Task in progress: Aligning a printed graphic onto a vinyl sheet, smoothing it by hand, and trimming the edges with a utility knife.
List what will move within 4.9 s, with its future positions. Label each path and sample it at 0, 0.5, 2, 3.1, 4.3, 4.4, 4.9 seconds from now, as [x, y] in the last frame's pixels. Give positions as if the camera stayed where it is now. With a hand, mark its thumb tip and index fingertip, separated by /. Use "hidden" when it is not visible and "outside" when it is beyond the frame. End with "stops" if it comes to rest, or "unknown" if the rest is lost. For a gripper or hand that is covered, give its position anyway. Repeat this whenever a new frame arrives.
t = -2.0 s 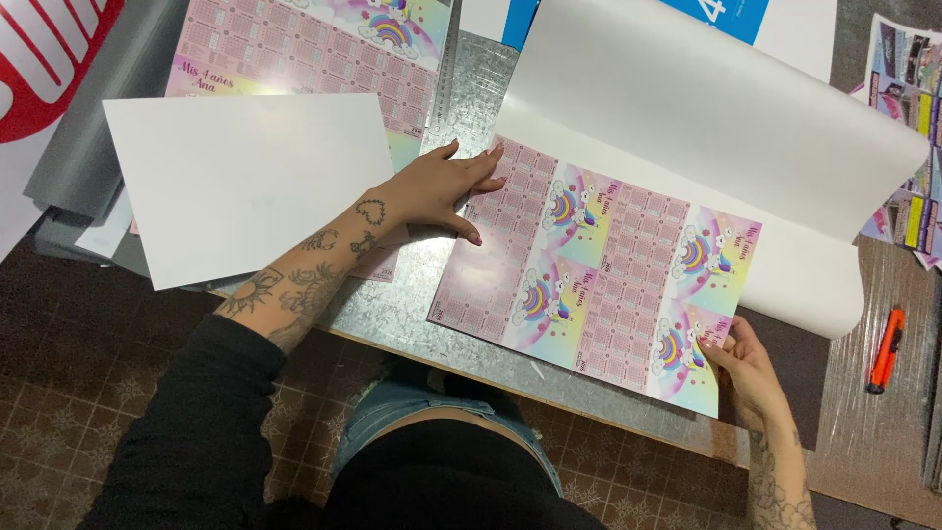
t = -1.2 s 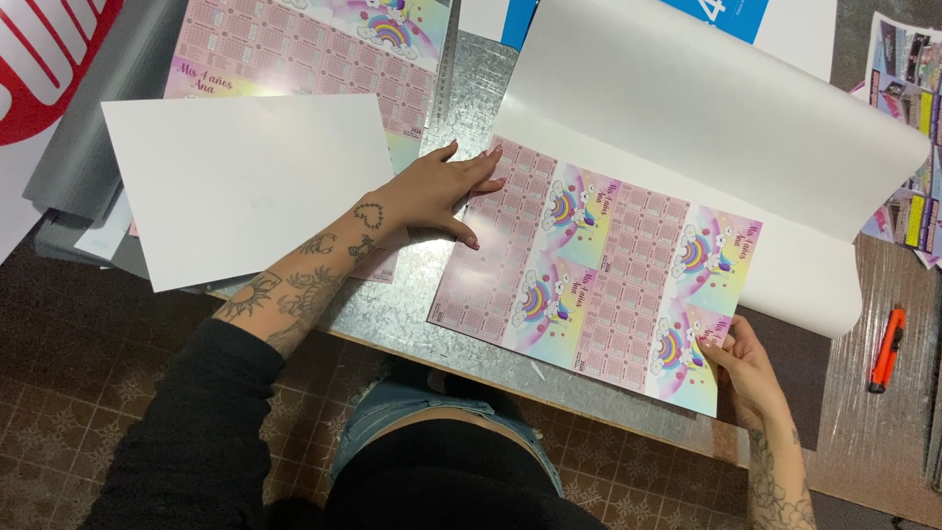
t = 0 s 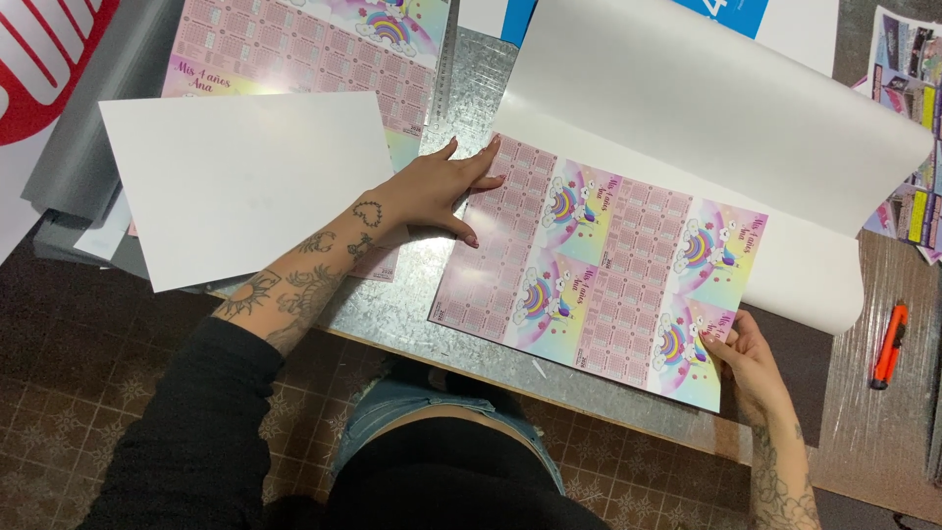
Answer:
left hand: [478, 248]/[500, 140] [477, 248]/[500, 141] [475, 249]/[498, 148] [478, 251]/[500, 157] [513, 390]/[522, 332] [538, 383]/[556, 336] [505, 311]/[501, 263]
right hand: [706, 338]/[715, 320] [705, 338]/[713, 319] [703, 339]/[711, 320] [686, 337]/[710, 322] [564, 371]/[573, 318] [630, 379]/[641, 334] [560, 318]/[573, 278]

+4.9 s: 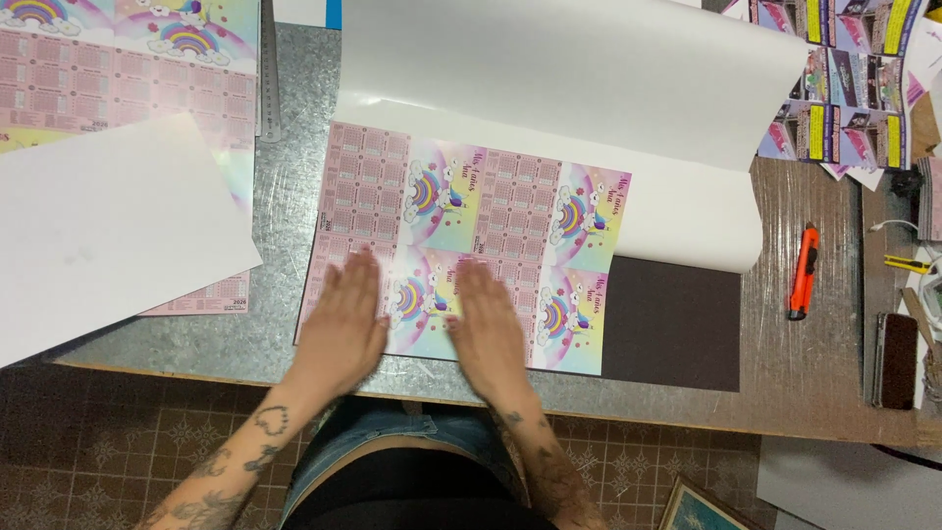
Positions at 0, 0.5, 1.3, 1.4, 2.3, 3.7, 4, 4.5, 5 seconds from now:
small unicorn calendar print with white back: [107, 236] [107, 236] [107, 236] [107, 236] [83, 242] [632, 260] [635, 266] stops
left hand: [387, 318]/[378, 268] [361, 294]/[336, 243] [449, 289]/[433, 242] [507, 304]/[505, 258] outside [603, 267]/[591, 248] [605, 276]/[593, 257] [621, 284]/[611, 260] [614, 287]/[605, 264]
right hand: [446, 314]/[458, 269] [398, 310]/[410, 260] [477, 284]/[491, 245] [538, 287]/[560, 256] [300, 378]/[327, 391] [717, 303]/[735, 261] [721, 308]/[740, 265] [715, 315]/[731, 275] [718, 316]/[734, 274]

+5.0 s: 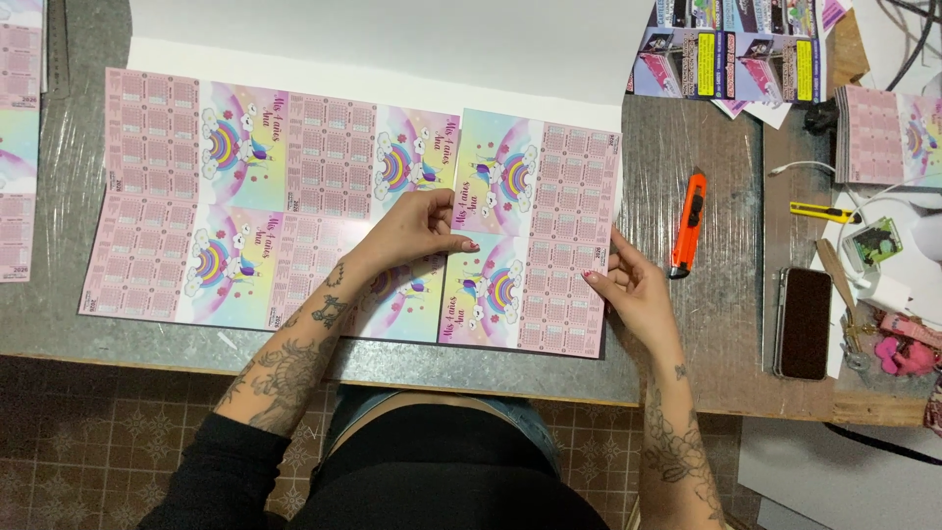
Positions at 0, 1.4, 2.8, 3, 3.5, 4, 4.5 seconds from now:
left hand: [466, 249]/[460, 224] [467, 248]/[460, 224] [472, 247]/[483, 192] [472, 247]/[482, 192] [482, 186]/[481, 109] [513, 155]/[531, 115] [494, 272]/[518, 235]
right hand: [597, 280]/[617, 232] [587, 281]/[618, 230] [567, 366]/[576, 333] [503, 399]/[516, 345] [460, 342]/[470, 285] [450, 302]/[457, 241] [466, 357]/[448, 328]

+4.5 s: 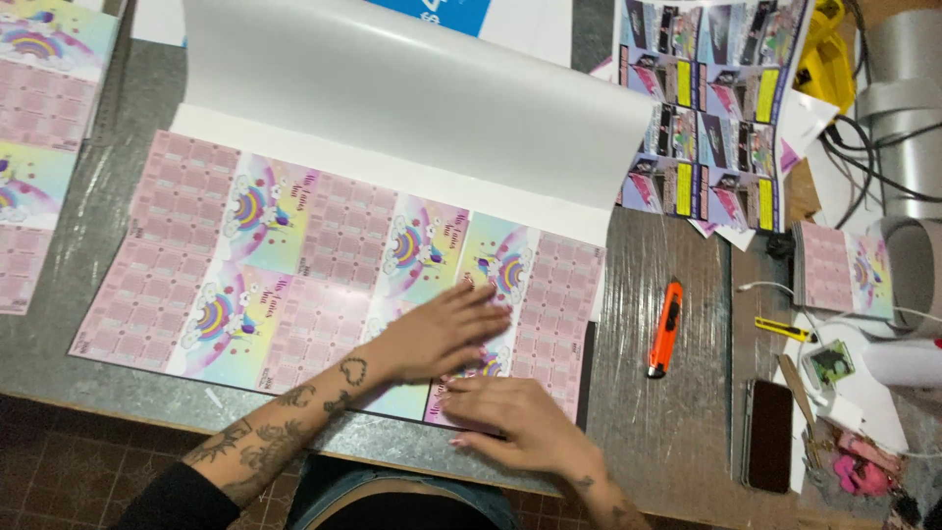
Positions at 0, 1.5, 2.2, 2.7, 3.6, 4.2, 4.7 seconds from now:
white glossy release liner sheet: [409, 115] [402, 101] [404, 101] [394, 88] [388, 84] [379, 79] [376, 83]
left hand: [488, 356]/[513, 321] [523, 396]/[537, 369] [233, 342]/[295, 296] [229, 345]/[278, 281] [209, 326]/[253, 266] [563, 388]/[590, 328] [413, 359]/[455, 301]
right hand: [455, 440]/[441, 408] [454, 190]/[462, 190] [464, 181]/[464, 178] [475, 152]/[475, 152] [469, 138]/[477, 145] [466, 135]/[476, 139] [464, 129]/[478, 136]

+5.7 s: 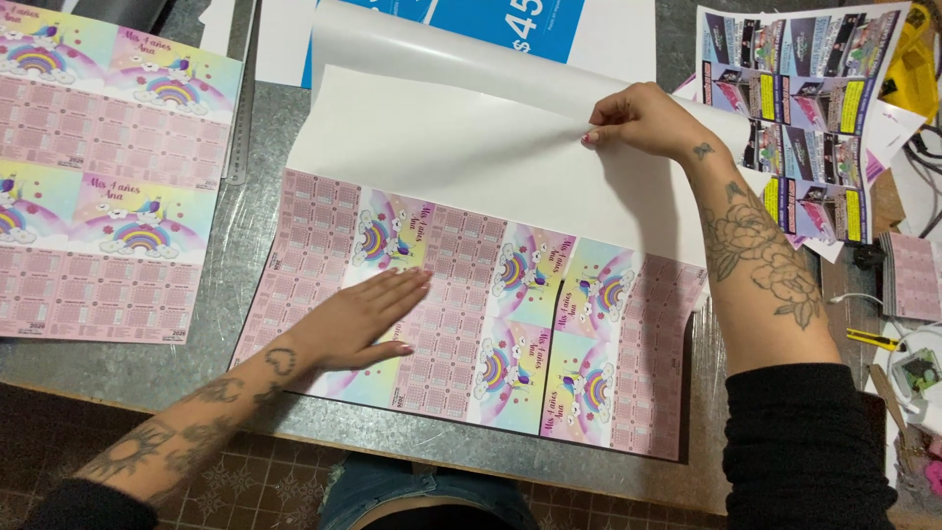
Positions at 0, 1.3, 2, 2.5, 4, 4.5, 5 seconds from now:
white glossy release liner sheet: [508, 130] [517, 132] [514, 136] [512, 133] [523, 139] [527, 137] [524, 130]
left hand: [412, 351]/[431, 287] [505, 339]/[539, 287] [347, 307]/[354, 243] [536, 348]/[574, 302] [466, 311]/[490, 260] [405, 308]/[419, 253] [569, 337]/[590, 281]
right hand: [585, 140]/[599, 146] [601, 120]/[605, 124] [615, 107]/[620, 112] [609, 100]/[618, 104] [622, 82]/[630, 85] [629, 74]/[634, 77] [628, 71]/[634, 75]

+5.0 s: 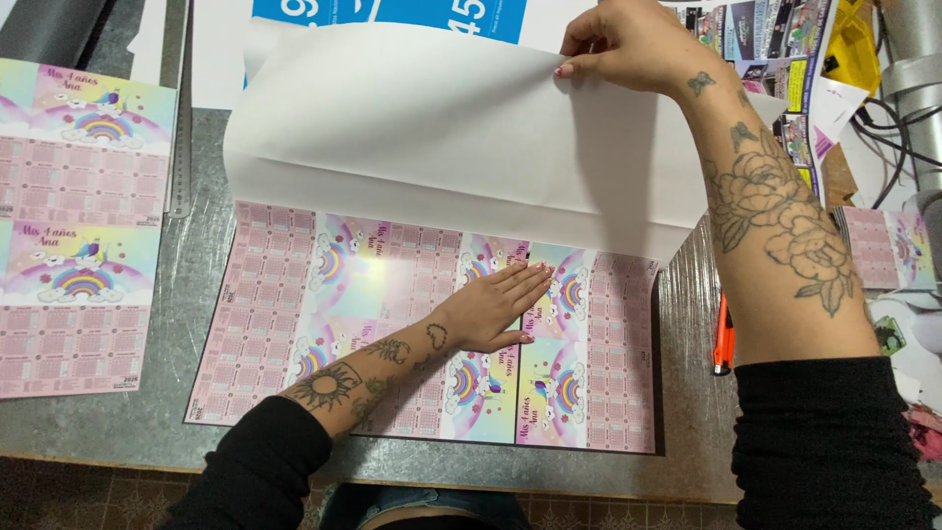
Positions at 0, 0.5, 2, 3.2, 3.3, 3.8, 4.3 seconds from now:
white glossy release liner sheet: [468, 138] [461, 133] [487, 136] [482, 124] [480, 124] [475, 131] [456, 259]
left hand: [535, 341]/[553, 283] [644, 335]/[655, 288] [334, 293]/[347, 236] [548, 320]/[552, 264] [552, 321]/[551, 263] [639, 335]/[647, 288] [361, 511]/[421, 446]
right hand: [564, 72]/[571, 75] [562, 65]/[569, 64] [584, 46]/[596, 48] [578, 29]/[587, 36] [577, 31]/[585, 32] [579, 59]/[583, 57] [585, 487]/[537, 452]

